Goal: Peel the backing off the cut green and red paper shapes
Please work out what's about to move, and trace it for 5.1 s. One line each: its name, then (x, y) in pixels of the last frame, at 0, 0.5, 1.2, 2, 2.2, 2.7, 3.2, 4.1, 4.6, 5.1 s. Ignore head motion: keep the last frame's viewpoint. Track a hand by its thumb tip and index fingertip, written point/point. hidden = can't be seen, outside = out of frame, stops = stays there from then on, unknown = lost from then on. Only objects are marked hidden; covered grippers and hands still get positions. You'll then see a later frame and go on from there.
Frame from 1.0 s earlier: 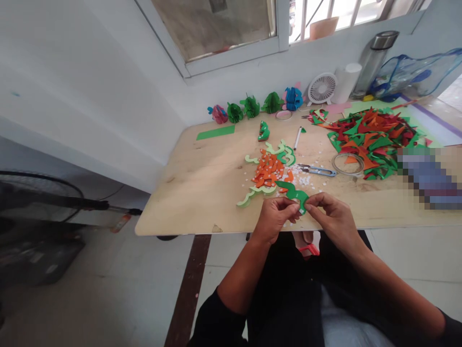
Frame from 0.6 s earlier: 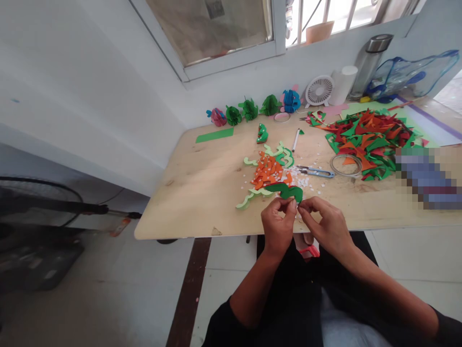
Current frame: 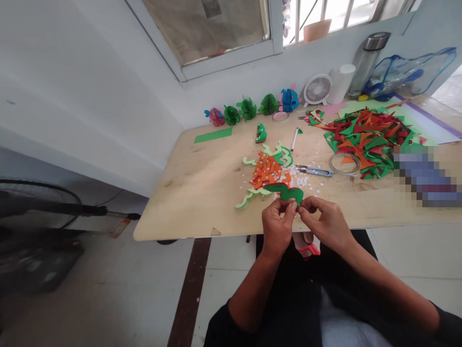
green and red wavy paper cutout: (287, 193) (288, 193) (288, 191) (295, 190) (300, 187) (302, 185) (302, 190) (306, 198) (305, 208) (303, 210)
left hand: (295, 204)/(298, 202) (296, 204)/(298, 203) (295, 202)/(296, 201) (302, 199)/(300, 204) (306, 198)/(303, 206) (306, 203)/(302, 199) (306, 205)/(306, 202) (302, 197)/(299, 197) (301, 208)/(299, 208) (298, 211)/(299, 211)
right hand: (301, 209)/(302, 215) (301, 208)/(301, 217) (301, 207)/(300, 214) (313, 195)/(308, 205) (305, 197)/(309, 206) (306, 195)/(309, 206) (310, 203)/(310, 211) (310, 209)/(307, 213) (309, 208)/(303, 208) (302, 210)/(299, 213)

